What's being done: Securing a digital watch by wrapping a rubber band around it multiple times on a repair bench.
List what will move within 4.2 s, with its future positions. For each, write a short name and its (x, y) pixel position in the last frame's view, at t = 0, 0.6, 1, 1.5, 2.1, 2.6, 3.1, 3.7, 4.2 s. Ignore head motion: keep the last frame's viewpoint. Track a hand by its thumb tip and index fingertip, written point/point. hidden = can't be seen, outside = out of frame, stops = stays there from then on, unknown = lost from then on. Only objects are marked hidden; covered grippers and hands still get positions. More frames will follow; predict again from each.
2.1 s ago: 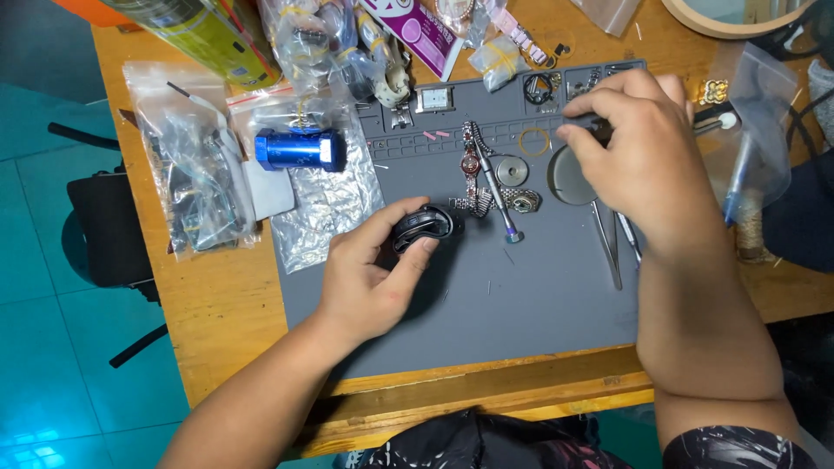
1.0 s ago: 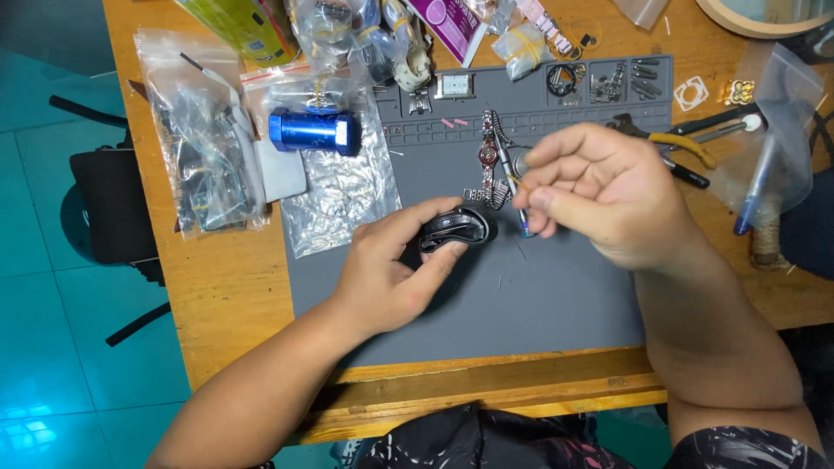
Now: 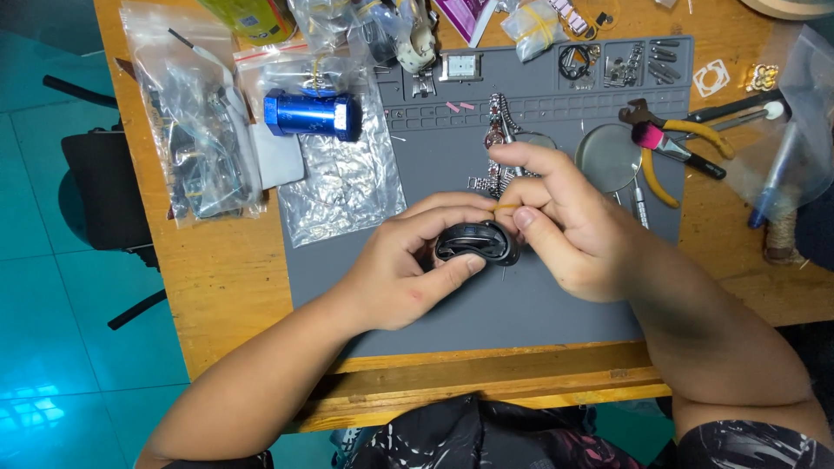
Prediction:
black digital watch: (476, 244) (461, 225) (459, 225) (469, 239) (473, 248) (471, 249) (447, 226) (459, 239) (456, 233)
yellow rubber band: (506, 207) (487, 203) (458, 249) (467, 254) (474, 258) (468, 262) (465, 227) (473, 221) (478, 210)
left hand: (480, 260)/(491, 219) (457, 239)/(463, 197) (461, 236)/(458, 196) (472, 250)/(468, 211) (470, 259)/(460, 233) (468, 257)/(476, 220) (448, 236)/(443, 195) (455, 250)/(456, 206) (458, 247)/(449, 185)
right hand: (521, 214)/(498, 153) (556, 292)/(510, 264) (460, 334)/(450, 314) (468, 334)/(462, 311) (479, 323)/(495, 322) (479, 324)/(491, 320) (483, 292)/(485, 251) (481, 253)/(484, 210) (490, 248)/(482, 198)

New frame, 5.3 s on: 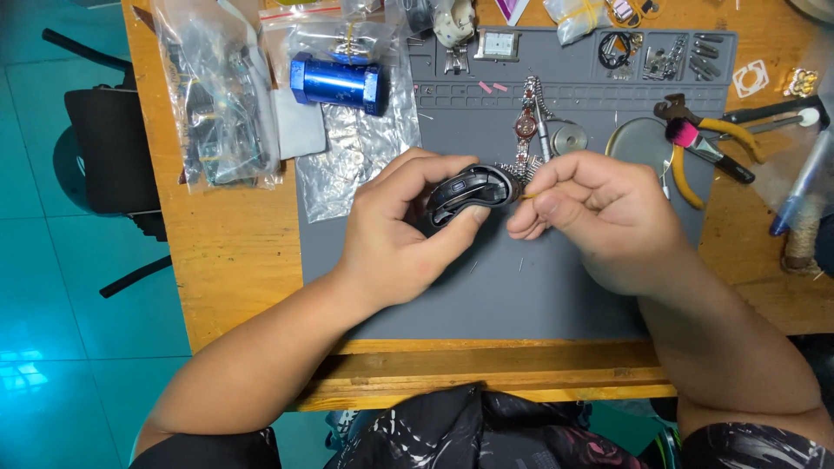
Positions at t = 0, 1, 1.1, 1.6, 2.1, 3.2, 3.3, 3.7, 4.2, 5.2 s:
black digital watch: (472, 193) (489, 231) (490, 246) (494, 259) (480, 224) (502, 218) (501, 228) (522, 233) (523, 246) (510, 233)
yellow rubber band: (528, 197) (553, 169) (545, 176) (519, 235) (506, 211) (544, 195) (542, 198) (577, 196) (567, 204) (551, 192)
left hand: (479, 207)/(474, 167) (497, 253)/(505, 215) (502, 272)/(513, 231) (501, 275)/(507, 231) (495, 232)/(479, 197) (496, 236)/(493, 172) (494, 239)/(495, 174) (505, 265)/(501, 195) (494, 262)/(496, 232) (501, 247)/(498, 208)
right hand: (536, 197)/(525, 201) (551, 200)/(581, 165) (549, 206)/(576, 175) (527, 252)/(514, 251) (518, 327)/(491, 258) (526, 232)/(515, 189) (511, 246)/(512, 192) (531, 255)/(537, 192) (536, 262)/(531, 210) (527, 258)/(524, 181)

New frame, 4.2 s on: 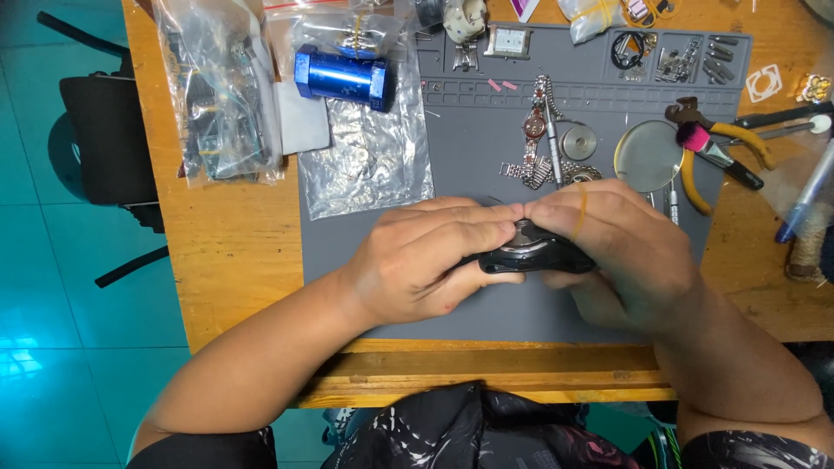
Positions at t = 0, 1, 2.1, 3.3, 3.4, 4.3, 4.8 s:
black digital watch: (534, 250) (521, 236) (523, 249) (528, 250) (533, 263) (503, 239) (467, 219)
yellow rubber band: (581, 208) (565, 196) (579, 216) (535, 234) (525, 242) (482, 211) (464, 185)
left hand: (505, 266)/(508, 235) (512, 251)/(511, 211) (522, 275)/(512, 200) (517, 271)/(530, 251) (520, 281)/(535, 258) (478, 254)/(513, 239) (443, 233)/(484, 225)
right hand: (548, 267)/(544, 213) (538, 262)/(537, 184) (548, 266)/(547, 213) (497, 273)/(518, 210) (500, 265)/(503, 213) (551, 229)/(542, 190) (501, 296)/(512, 253)

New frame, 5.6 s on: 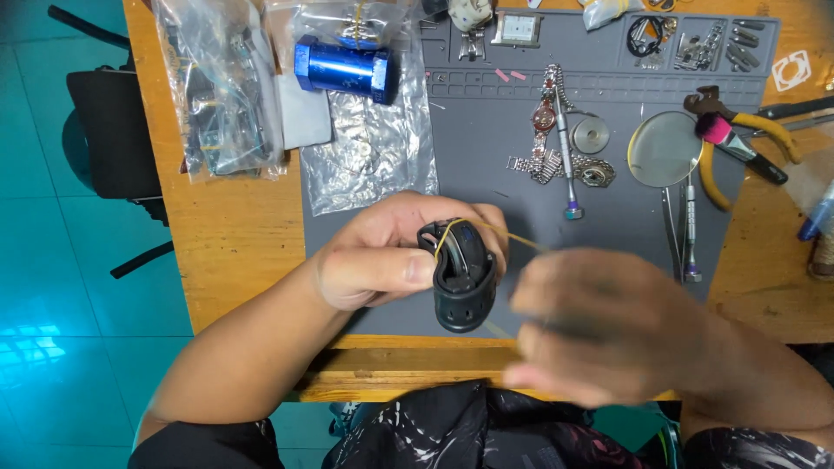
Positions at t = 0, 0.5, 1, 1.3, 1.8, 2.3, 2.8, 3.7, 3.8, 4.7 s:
black digital watch: (460, 271) (418, 287) (468, 256) (483, 234) (495, 237) (501, 214) (507, 222) (516, 226) (511, 218) (500, 251)
yellow rubber band: (477, 231) (463, 240) (516, 229) (533, 216) (525, 209) (508, 211) (508, 219) (512, 224) (505, 218) (488, 263)
left hand: (429, 274)/(495, 268) (384, 282)/(464, 272) (441, 262)/(499, 238) (464, 250)/(499, 208) (480, 249)/(504, 211) (492, 226)/(509, 188) (496, 236)/(506, 190) (501, 238)/(510, 194) (497, 232)/(501, 186) (474, 268)/(510, 247)
right hand: (504, 377)/(536, 343) (609, 307)/(580, 308) (771, 310)/(574, 171) (797, 293)/(583, 162) (730, 290)/(540, 175) (554, 373)/(477, 229) (510, 351)/(491, 251) (507, 326)/(503, 269) (500, 313)/(498, 254) (501, 373)/(528, 362)

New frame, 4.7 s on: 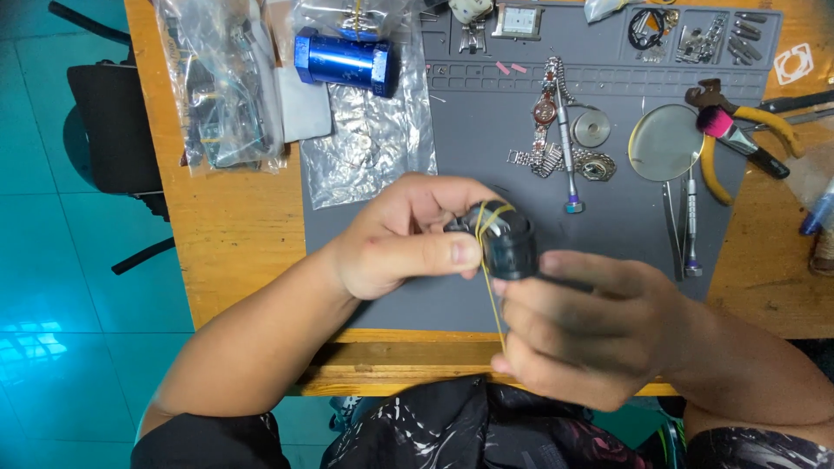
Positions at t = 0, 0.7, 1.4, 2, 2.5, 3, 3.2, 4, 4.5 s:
black digital watch: (498, 238) (482, 284) (498, 297) (511, 242) (516, 251) (506, 196) (501, 193) (493, 274) (487, 338)
yellow rubber band: (486, 250) (519, 258) (521, 266) (524, 226) (528, 238) (503, 206) (503, 197) (493, 258) (486, 300)
left hand: (471, 254)/(508, 235) (457, 284)/(510, 255) (481, 302)/(520, 284) (501, 249)/(525, 215) (504, 263)/(520, 239) (493, 211)/(501, 171) (488, 205)/(496, 169) (474, 304)/(479, 307) (467, 343)/(475, 341)
right hand: (498, 360)/(525, 350) (738, 231)/(654, 180) (725, 266)/(651, 104) (631, 349)/(570, 151) (658, 354)/(577, 147) (537, 403)/(506, 316) (550, 369)/(535, 312) (503, 315)/(525, 320) (531, 351)/(484, 328)

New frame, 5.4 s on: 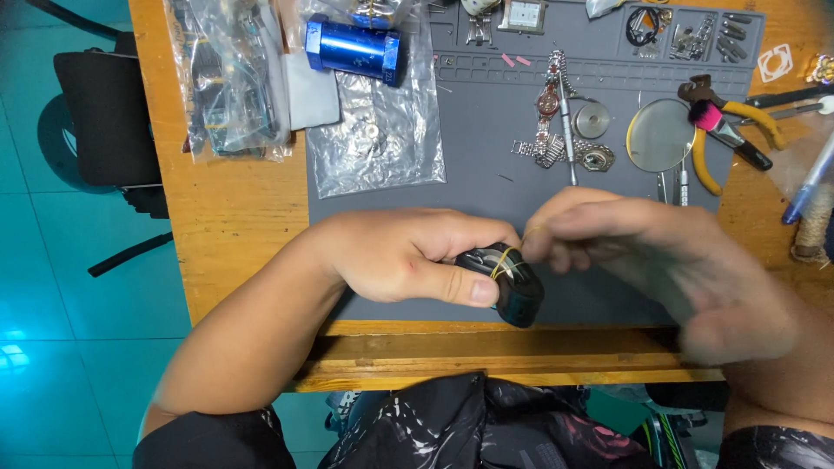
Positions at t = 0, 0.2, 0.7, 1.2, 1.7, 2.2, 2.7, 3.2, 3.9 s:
black digital watch: (506, 280) (505, 273) (507, 230) (486, 174) (512, 179) (522, 186) (551, 208) (540, 224) (501, 147)
yellow rubber band: (502, 263) (504, 259) (507, 220) (509, 191) (510, 160) (516, 173) (541, 195) (526, 214) (499, 152)
left hand: (490, 297)/(497, 291) (492, 287)/(505, 282) (518, 235)/(506, 250) (497, 168)/(496, 183) (497, 190)/(523, 178) (510, 203)/(536, 186) (521, 235)/(570, 185) (524, 254)/(559, 189) (483, 169)/(506, 127)
right hand: (689, 334)/(554, 234) (706, 381)/(635, 202) (615, 404)/(531, 228) (497, 299)/(495, 265) (475, 262)/(492, 299) (498, 283)/(518, 199) (540, 395)/(523, 247) (536, 404)/(502, 291) (452, 284)/(462, 250)

